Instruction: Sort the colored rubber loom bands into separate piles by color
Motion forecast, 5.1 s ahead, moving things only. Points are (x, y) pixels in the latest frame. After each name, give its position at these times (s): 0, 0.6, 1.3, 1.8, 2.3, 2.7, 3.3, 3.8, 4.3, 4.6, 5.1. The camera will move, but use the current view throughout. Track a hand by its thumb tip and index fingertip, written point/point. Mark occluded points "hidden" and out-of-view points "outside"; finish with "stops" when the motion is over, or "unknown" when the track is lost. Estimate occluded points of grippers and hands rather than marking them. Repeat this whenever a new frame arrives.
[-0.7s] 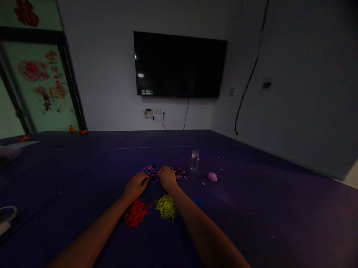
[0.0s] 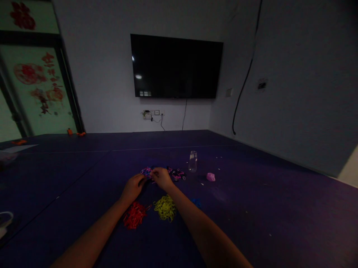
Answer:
blue loom band: (150, 175) (147, 179) (186, 182) (194, 200) hidden hidden hidden hidden hidden hidden hidden
pink loom band: hidden (148, 180) (171, 186) stops
left hand: (145, 180)/(148, 181) (145, 181)/(147, 183) (148, 179)/(148, 179) (147, 179)/(148, 180) (147, 179)/(149, 180) (147, 180)/(149, 180) (148, 180)/(149, 181) (148, 181)/(148, 183) (148, 180)/(149, 180) (147, 179)/(148, 176) (145, 176)/(147, 174)
right hand: (151, 175)/(149, 177) (144, 181)/(146, 181) (188, 187)/(183, 186) (202, 203)/(193, 202) (192, 203)/(186, 194) (187, 217)/(181, 212) (189, 202)/(183, 195) (188, 205)/(181, 197) (195, 190)/(191, 195) (194, 191)/(192, 198) (190, 174)/(186, 181)

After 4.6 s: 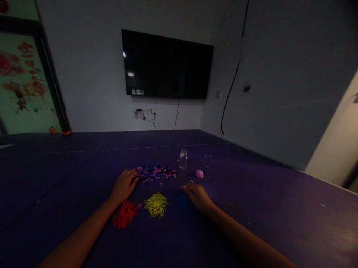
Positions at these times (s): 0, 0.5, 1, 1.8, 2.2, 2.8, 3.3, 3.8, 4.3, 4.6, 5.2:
left hand: (138, 178)/(139, 175) (136, 175)/(138, 173) (126, 169)/(130, 168) (127, 177)/(131, 172) (128, 177)/(132, 172) (127, 176)/(133, 171) (127, 177)/(133, 172) (126, 176)/(131, 172) (125, 177)/(130, 174) (126, 177)/(130, 175) (131, 173)/(135, 172)
right hand: (183, 187)/(181, 195) (180, 171)/(177, 179) stops

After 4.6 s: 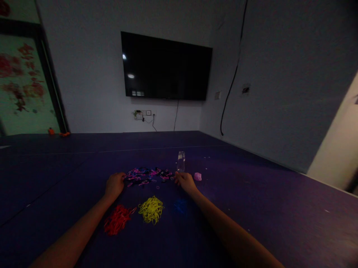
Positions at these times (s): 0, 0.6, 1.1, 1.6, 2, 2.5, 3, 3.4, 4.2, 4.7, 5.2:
left hand: (121, 179)/(127, 177) (126, 175)/(131, 175) (127, 176)/(129, 177) (128, 176)/(130, 178) (128, 177)/(130, 178) (129, 178)/(131, 179) (129, 178)/(132, 179) (129, 178)/(132, 179) (130, 179)/(134, 180) (130, 178)/(132, 178) (132, 178)/(132, 181)

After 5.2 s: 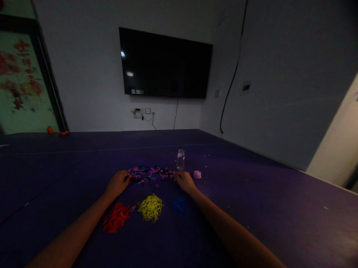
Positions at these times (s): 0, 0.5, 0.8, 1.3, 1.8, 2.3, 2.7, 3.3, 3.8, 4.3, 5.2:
left hand: (131, 176)/(132, 180) (131, 176)/(132, 180) (129, 177)/(132, 181) (130, 177)/(132, 180) (131, 177)/(132, 180) (130, 177)/(132, 179) (128, 175)/(131, 176) (124, 177)/(128, 178) stops

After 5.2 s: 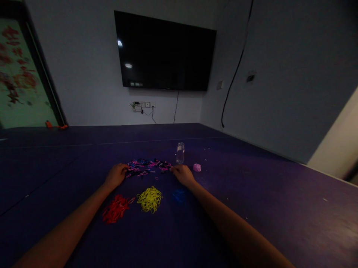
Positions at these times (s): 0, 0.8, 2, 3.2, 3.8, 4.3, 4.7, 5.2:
left hand: (125, 171)/(130, 170) (127, 169)/(131, 167) (153, 174)/(156, 173) (129, 168)/(131, 168) (130, 168)/(133, 168) (133, 169)/(136, 169) (133, 170)/(136, 171) (133, 170)/(135, 173)
right hand: (172, 168)/(171, 174) (171, 168)/(171, 174) (155, 177)/(152, 176) (174, 164)/(172, 174) (172, 169)/(173, 175) stops

